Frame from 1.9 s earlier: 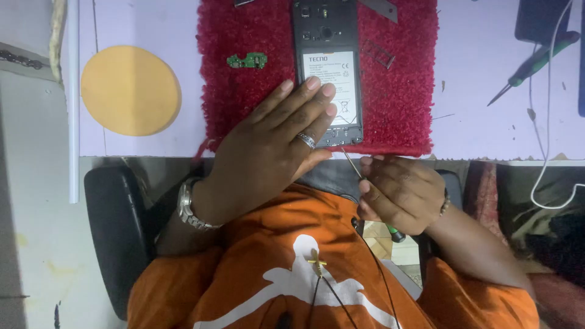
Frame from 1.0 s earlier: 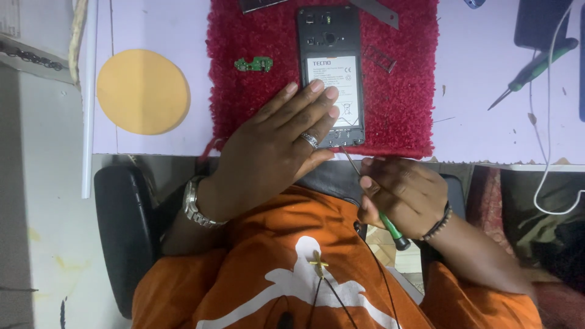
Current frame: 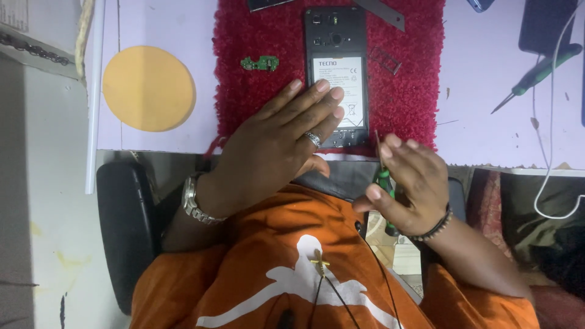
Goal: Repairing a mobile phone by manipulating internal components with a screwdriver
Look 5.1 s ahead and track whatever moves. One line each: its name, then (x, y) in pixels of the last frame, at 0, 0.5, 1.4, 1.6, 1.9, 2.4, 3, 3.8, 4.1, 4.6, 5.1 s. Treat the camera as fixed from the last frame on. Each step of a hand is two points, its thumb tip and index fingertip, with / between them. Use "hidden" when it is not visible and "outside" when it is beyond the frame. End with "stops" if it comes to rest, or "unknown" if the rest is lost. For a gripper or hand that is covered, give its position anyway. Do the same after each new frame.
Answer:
green and black precision screwdriver: (385, 181) (376, 169) (376, 168) (375, 167) (375, 168) (377, 165) (375, 164) (377, 167) stops
left hand: (325, 169)/(343, 110) (325, 169)/(325, 91) (328, 169)/(327, 94) (329, 169)/(324, 91) (330, 170)/(322, 92) (330, 172)/(323, 91) (327, 169)/(323, 94) stops
right hand: (351, 205)/(372, 175) (333, 208)/(347, 179) (331, 202)/(345, 178) (330, 203)/(345, 178) (331, 201)/(343, 180) (332, 199)/(344, 179) (331, 195)/(341, 178) (330, 193)/(339, 177) stops

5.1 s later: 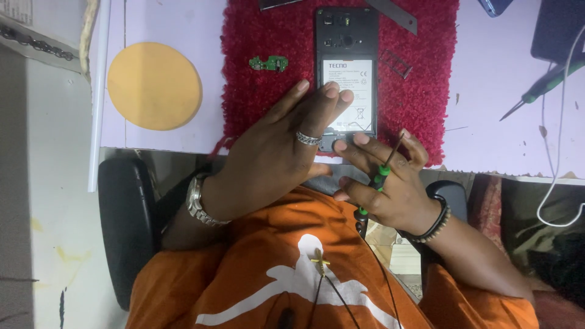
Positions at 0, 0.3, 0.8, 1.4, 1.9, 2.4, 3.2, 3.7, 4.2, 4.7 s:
green and black precision screwdriver: (383, 175) (382, 176) (382, 176) (429, 185) (386, 168) (396, 170) (401, 166) (396, 165) stops
left hand: (337, 167)/(335, 100) (334, 169)/(335, 98) (333, 168)/(337, 99) (330, 172)/(339, 102) (330, 160)/(330, 145) (331, 163)/(325, 147) (333, 162)/(336, 139) (329, 169)/(336, 143) stops
right hand: (333, 194)/(341, 183) (332, 195)/(341, 184) (332, 196)/(344, 185) (412, 214)/(415, 181) (366, 188)/(369, 168) (378, 183)/(383, 168) (383, 181)/(390, 165) (380, 181)/(387, 167) stops

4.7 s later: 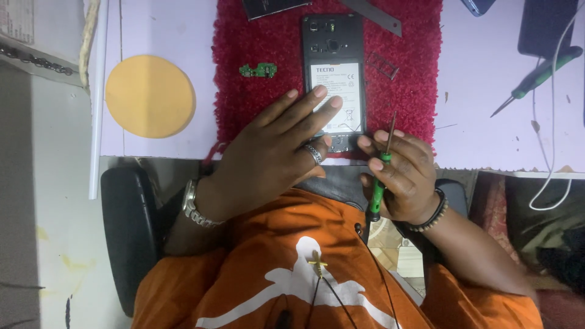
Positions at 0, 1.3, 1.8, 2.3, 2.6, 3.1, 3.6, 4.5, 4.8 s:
green and black precision screwdriver: (384, 164) (388, 169) (386, 180) (388, 182) (388, 180) (392, 181) (397, 188) (381, 171) (383, 171)
left hand: (325, 172)/(323, 144) (321, 172)/(320, 147) (324, 173)/(324, 145) (321, 174)/(334, 113) (325, 157)/(329, 138) (325, 149)/(319, 143) (334, 166)/(317, 142) (324, 205)/(291, 201) (335, 177)/(318, 210)
right hand: (368, 180)/(374, 166) (368, 187)/(376, 169) (359, 195)/(370, 182) (362, 199)/(374, 185) (361, 198)/(372, 183) (362, 196)/(377, 183) (380, 212)/(385, 191) (348, 198)/(354, 176) (346, 198)/(355, 180)

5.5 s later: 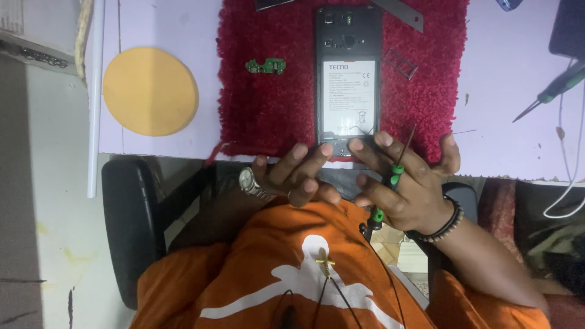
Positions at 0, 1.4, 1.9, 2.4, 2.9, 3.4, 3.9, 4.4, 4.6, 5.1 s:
green and black precision screwdriver: (396, 175) (494, 121) (476, 156) (377, 211) (430, 190) (431, 212) (415, 204) (401, 209) (398, 209) (396, 208)
left hand: (340, 171)/(331, 199) (354, 176)/(338, 157) (351, 175)/(338, 156) (356, 178)/(312, 149) (341, 159)/(333, 106) (328, 148)/(337, 113) (329, 155)/(352, 125) (333, 166)/(340, 131) stops
right hand: (357, 203)/(362, 181) (493, 163)/(492, 131) (501, 183)/(481, 148) (369, 228)/(373, 213) (390, 190)/(412, 196) (403, 247)/(420, 198) (389, 187)/(408, 196) (370, 193)/(394, 202) (369, 191)/(383, 195) (369, 190)/(386, 198)

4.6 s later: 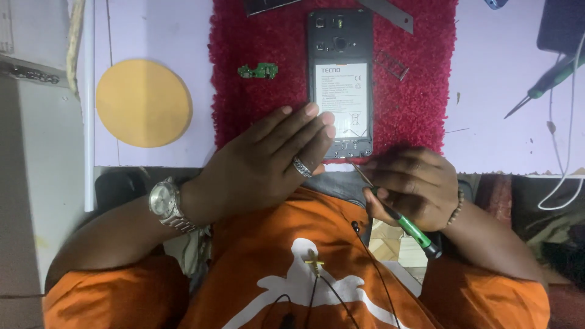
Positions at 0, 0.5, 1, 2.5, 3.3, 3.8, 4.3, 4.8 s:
green and black precision screwdriver: (391, 208) (389, 207) (369, 199) (385, 208) (381, 214) (402, 167) (404, 170) (415, 174)
left hand: (326, 167)/(329, 133) (327, 167)/(329, 132) (319, 155)/(323, 145) (340, 164)/(328, 138) (346, 164)/(333, 135) (347, 163)/(334, 133) (350, 160)/(335, 135) (325, 152)/(327, 139)
right hand: (362, 191)/(375, 194) (362, 190)/(378, 198) (358, 190)/(379, 215) (359, 186)/(382, 201) (366, 200)/(391, 214) (365, 157)/(374, 149) (369, 159)/(377, 147) (385, 162)/(394, 150)

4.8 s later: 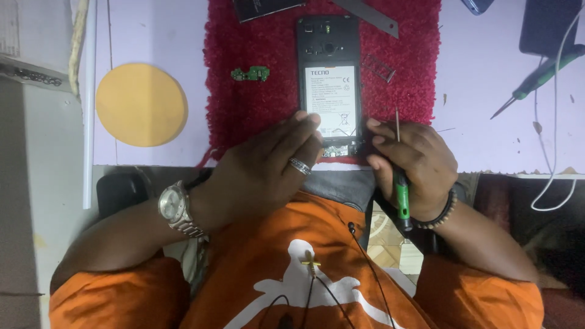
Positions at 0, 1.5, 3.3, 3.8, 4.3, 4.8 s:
green and black precision screwdriver: (400, 170) (415, 172) hidden hidden hidden (400, 185)
left hand: (314, 150)/(316, 137) (328, 188)/(328, 149) (328, 184)/(319, 136) (327, 180)/(317, 133) (326, 184)/(317, 130) (316, 183)/(317, 134)
right hand: (372, 158)/(381, 148) (392, 165)/(399, 160) unknown

